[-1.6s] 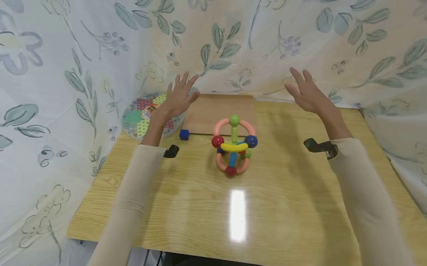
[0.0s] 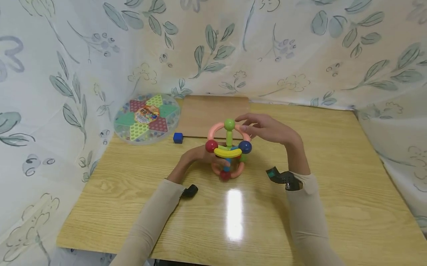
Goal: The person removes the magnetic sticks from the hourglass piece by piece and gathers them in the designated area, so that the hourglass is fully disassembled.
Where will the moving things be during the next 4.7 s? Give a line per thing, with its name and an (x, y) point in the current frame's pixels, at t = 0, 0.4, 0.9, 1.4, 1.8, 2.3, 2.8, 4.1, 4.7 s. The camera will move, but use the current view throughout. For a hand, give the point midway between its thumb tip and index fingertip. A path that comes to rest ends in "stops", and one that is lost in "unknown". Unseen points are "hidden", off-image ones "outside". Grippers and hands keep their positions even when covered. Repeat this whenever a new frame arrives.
pink curved magnetic stick: (243, 132) (241, 132) (243, 128) (245, 128) (246, 127) (259, 116) hidden (276, 133) (276, 133)
right hand: (240, 125) (237, 128) (239, 129) (243, 128) (246, 127) (257, 114) (282, 114) (254, 115) (228, 125)

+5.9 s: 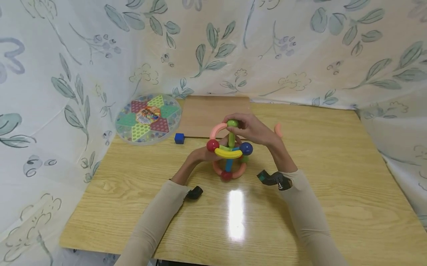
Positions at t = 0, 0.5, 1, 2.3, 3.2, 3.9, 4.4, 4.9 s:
green magnetic ball: (233, 123) (239, 118) (273, 110) (296, 120) (298, 110) stops
left hand: (239, 145) (238, 148) (239, 152) (237, 162) stops
right hand: (227, 128) (234, 120) (271, 109) (297, 118) (297, 118) (258, 135) (249, 149) (240, 159)

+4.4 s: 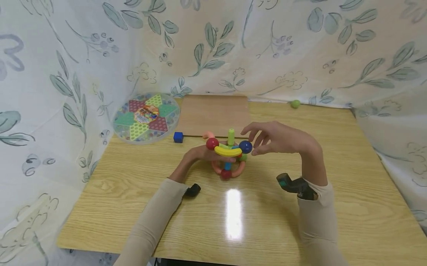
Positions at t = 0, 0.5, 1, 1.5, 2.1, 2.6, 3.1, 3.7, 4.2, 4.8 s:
dark blue magnetic ball: (246, 147) (242, 148) (243, 148) (244, 144) (247, 138) (278, 114) (312, 114) (310, 111) (309, 105) (310, 110)
left hand: (237, 161) (234, 159) (233, 150) (234, 149) (239, 148) stops
right hand: (248, 146) (239, 155) (240, 154) (238, 152) (240, 144) (274, 115) (313, 114) (316, 112) (317, 114) (315, 111)

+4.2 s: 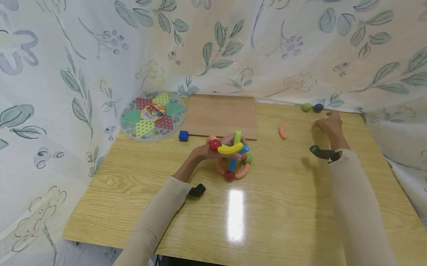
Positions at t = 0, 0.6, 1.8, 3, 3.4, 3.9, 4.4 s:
pink curved magnetic stick: (211, 138) (211, 138) (211, 138) hidden hidden (225, 113) hidden
right hand: (326, 117) (324, 114) (315, 111) (214, 141) (216, 143) (223, 116) (264, 138)

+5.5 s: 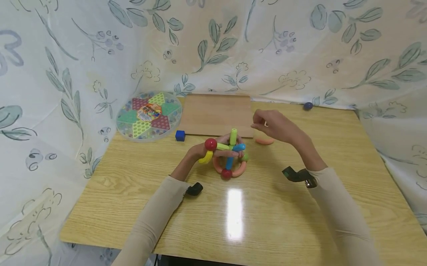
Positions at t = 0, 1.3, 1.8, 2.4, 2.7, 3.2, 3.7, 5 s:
yellow curved magnetic stick: (207, 158) (209, 157) (205, 157) (217, 141) (251, 116) (288, 130) (281, 141) (281, 140)
right hand: (256, 127) (226, 158) (220, 153) (224, 144) (255, 121) (291, 133) (286, 142) (228, 135)

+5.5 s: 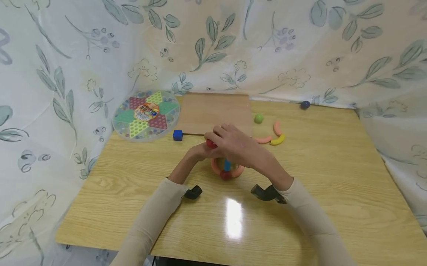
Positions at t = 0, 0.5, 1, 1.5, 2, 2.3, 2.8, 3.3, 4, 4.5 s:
red magnetic ball: (211, 143) (212, 140) (282, 98) (311, 126) (253, 102) stops
short blue magnetic stick: (238, 148) (238, 148) (238, 148) (238, 148) (238, 148) (238, 148) (238, 148) (240, 146) (257, 129) (291, 120)
right hand: (211, 145) (213, 139) (281, 98) (311, 123) (315, 113) (307, 101) (258, 134) (243, 150) (259, 132) (291, 124)

